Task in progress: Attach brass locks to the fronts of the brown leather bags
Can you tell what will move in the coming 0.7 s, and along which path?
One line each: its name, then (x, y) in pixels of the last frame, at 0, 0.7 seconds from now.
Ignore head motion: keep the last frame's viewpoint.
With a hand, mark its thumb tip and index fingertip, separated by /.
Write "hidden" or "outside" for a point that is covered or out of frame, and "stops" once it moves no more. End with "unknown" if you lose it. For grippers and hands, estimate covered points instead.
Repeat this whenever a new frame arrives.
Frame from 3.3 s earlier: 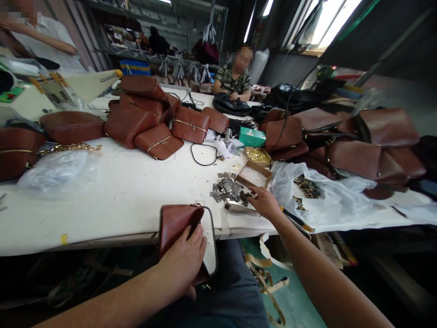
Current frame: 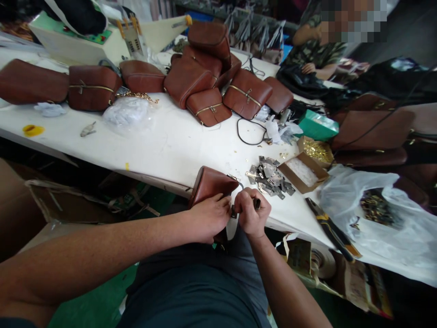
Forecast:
grey metal hand tool: (250, 205) (247, 231)
right hand: (247, 191)/(248, 205) (236, 226)/(235, 225)

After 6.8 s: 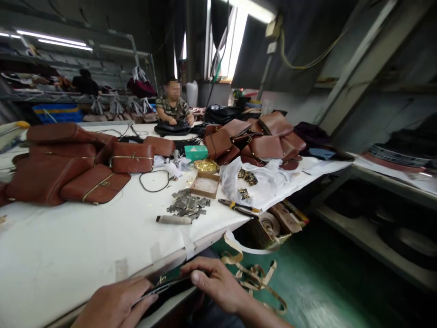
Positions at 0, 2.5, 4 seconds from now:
brown leather bag: (167, 296) hidden (187, 326)
white tape strip: (240, 247) (264, 255) (242, 268)
right hand: (195, 272)/(183, 272) (201, 269)/(194, 252) (185, 278)/(186, 275)

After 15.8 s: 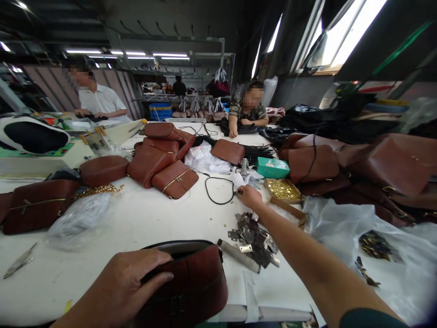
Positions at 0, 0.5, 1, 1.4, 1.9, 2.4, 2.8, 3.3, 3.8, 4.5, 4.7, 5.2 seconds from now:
brown leather bag: (186, 282) (184, 246) (177, 247) (177, 247) (177, 247) (177, 247) (177, 247) (177, 247) (177, 247) (183, 243) (179, 247) (176, 261)
brass lock clasp: (238, 192) (225, 222) outside outside outside outside outside outside outside (184, 256) (185, 252) (184, 259)
left hand: (169, 271)/(174, 268) (169, 255)/(173, 231) outside outside outside outside outside outside outside (164, 252)/(174, 242) (170, 256)/(185, 248) (170, 266)/(189, 258)
right hand: (238, 196)/(237, 192) (229, 225)/(231, 217) outside outside outside outside outside outside outside (184, 262)/(186, 265) (186, 257)/(187, 261) (186, 263)/(189, 269)

